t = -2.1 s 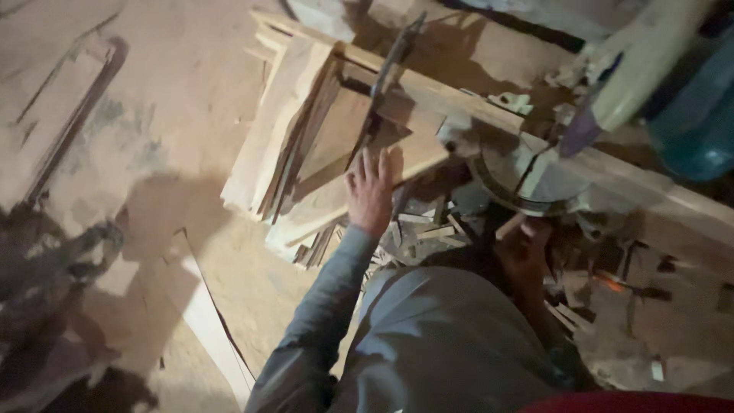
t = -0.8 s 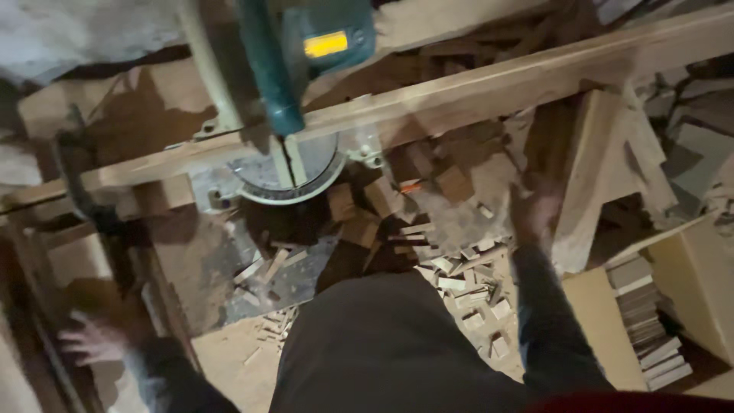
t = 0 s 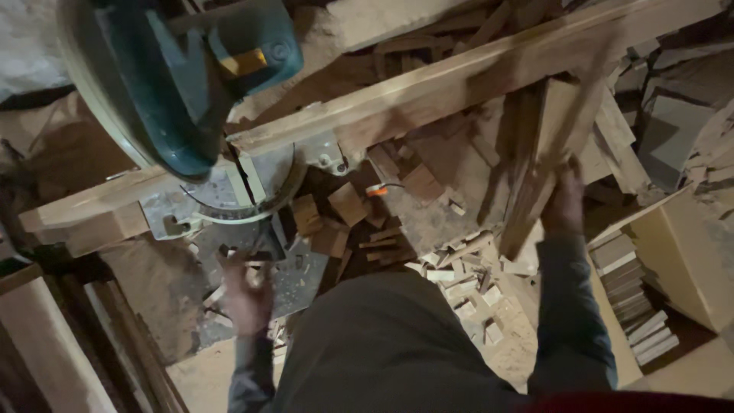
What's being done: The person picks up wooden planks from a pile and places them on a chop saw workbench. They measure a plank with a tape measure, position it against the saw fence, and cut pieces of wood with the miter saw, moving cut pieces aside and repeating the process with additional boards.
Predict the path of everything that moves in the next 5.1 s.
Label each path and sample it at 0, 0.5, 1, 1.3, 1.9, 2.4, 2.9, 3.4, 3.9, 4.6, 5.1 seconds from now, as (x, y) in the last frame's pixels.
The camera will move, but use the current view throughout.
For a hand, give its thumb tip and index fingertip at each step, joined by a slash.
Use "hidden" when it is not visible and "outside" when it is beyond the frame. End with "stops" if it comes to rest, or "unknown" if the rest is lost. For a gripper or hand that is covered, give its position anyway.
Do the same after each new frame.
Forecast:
knotty wooden plank: (564, 140) (426, 142) (385, 177) (391, 194) (386, 171) (366, 159) (412, 152) (335, 150) (335, 150) (340, 153) (333, 145)
teal and cream miter saw head: (172, 80) (172, 80) (172, 80) (172, 80) (172, 80) (172, 80) (172, 80) (172, 80) (172, 80) (172, 80) (202, 65)
left hand: (264, 268)/(245, 253) (347, 250)/(342, 219) (285, 273)/(290, 242) (294, 275)/(283, 250) (292, 256)/(288, 250) (273, 232)/(282, 227) (296, 227)/(318, 204) (261, 191)/(258, 189) (261, 199)/(242, 186) (232, 195)/(207, 189) (185, 44)/(164, 20)
right hand: (558, 162)/(557, 149) (430, 147)/(405, 133) (376, 183)/(359, 180) (369, 197)/(354, 197) (384, 189)/(376, 190) (369, 188)/(370, 179) (453, 154)/(451, 142) (337, 169)/(328, 161) (341, 171)/(330, 160) (313, 176)/(298, 161) (309, 176)/(288, 154)

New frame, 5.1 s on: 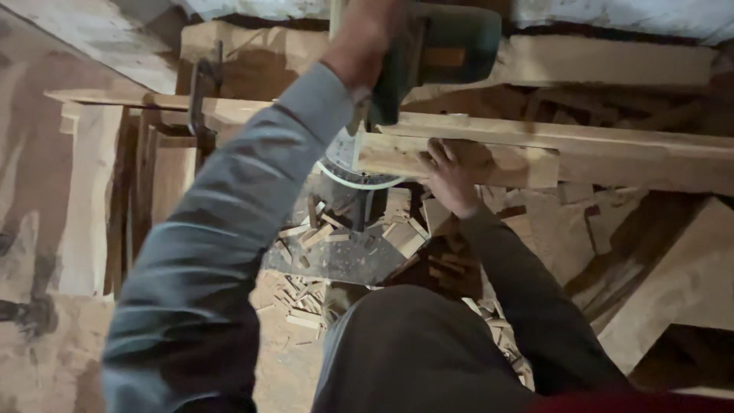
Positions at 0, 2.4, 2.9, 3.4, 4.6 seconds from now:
knotty wooden plank: (459, 162) (456, 179) (604, 204) (505, 193) (463, 168)
teal and cream miter saw head: (407, 48) (422, 52) (429, 52) hidden (400, 52)
left hand: (407, 28)/(403, 3) (421, 15)/(421, 7) (438, 6)/(439, 3) unknown
right hand: (423, 178)/(417, 151) (468, 208)/(453, 168) (610, 224)/(585, 180) (517, 210)/(498, 182) (440, 189)/(434, 168)

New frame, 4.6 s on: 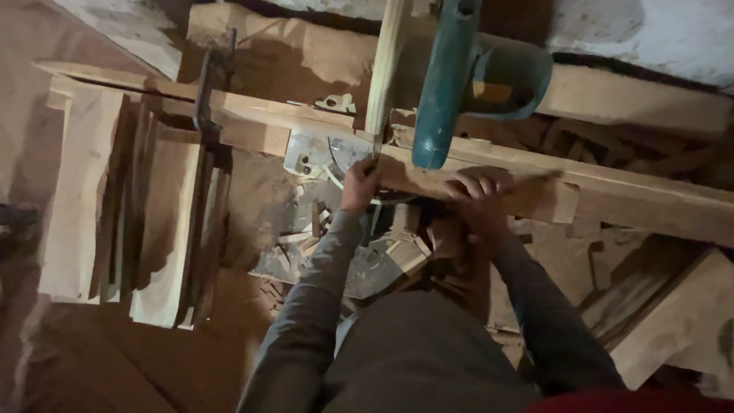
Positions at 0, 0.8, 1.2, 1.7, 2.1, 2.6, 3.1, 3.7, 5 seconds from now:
knotty wooden plank: (476, 187) (477, 187) (472, 179) (480, 187) (482, 191) (483, 189) (483, 184) (486, 182) (415, 177)
teal and cream miter saw head: (453, 75) (453, 75) (451, 71) (429, 131) (424, 137) (425, 136) (425, 127) (458, 55) (458, 55)
left hand: (382, 166)/(377, 154) (409, 179)/(406, 156) (463, 25)/(464, 30) (419, 164)/(403, 127) (419, 185)/(403, 148) (413, 198)/(399, 165) (420, 176)/(404, 140) (396, 233)/(400, 208) (326, 173)/(316, 165)
right hand: (450, 205)/(447, 184) (443, 201)/(444, 182) (443, 198)/(444, 174) (450, 188)/(448, 171) (451, 192)/(450, 177) (449, 192)/(442, 175) (450, 191)/(441, 175) (525, 205)/(535, 188) (484, 210)/(496, 197)

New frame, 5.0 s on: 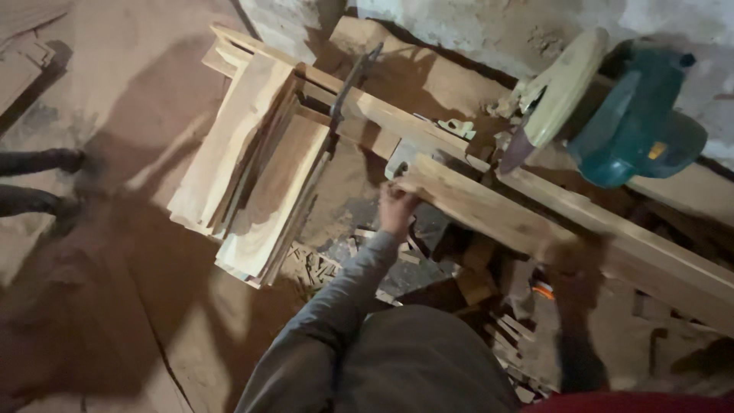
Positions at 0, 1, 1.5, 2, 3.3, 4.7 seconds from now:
knotty wooden plank: (495, 215) (436, 174) (434, 170) (442, 166) (430, 177) (418, 169)
teal and cream miter saw head: (614, 112) (614, 112) (614, 112) (614, 112) (565, 186) (559, 192)
left hand: (416, 187)/(408, 178) (366, 147)/(371, 150) (365, 144)/(366, 144) (403, 190)/(383, 178) (429, 186)/(448, 167) (429, 186)/(442, 169)
right hand: (552, 265)/(566, 256) (478, 217)/(499, 204) (477, 219)/(495, 204) (503, 218)/(532, 197) (576, 234)/(593, 216) (552, 250)/(573, 235)

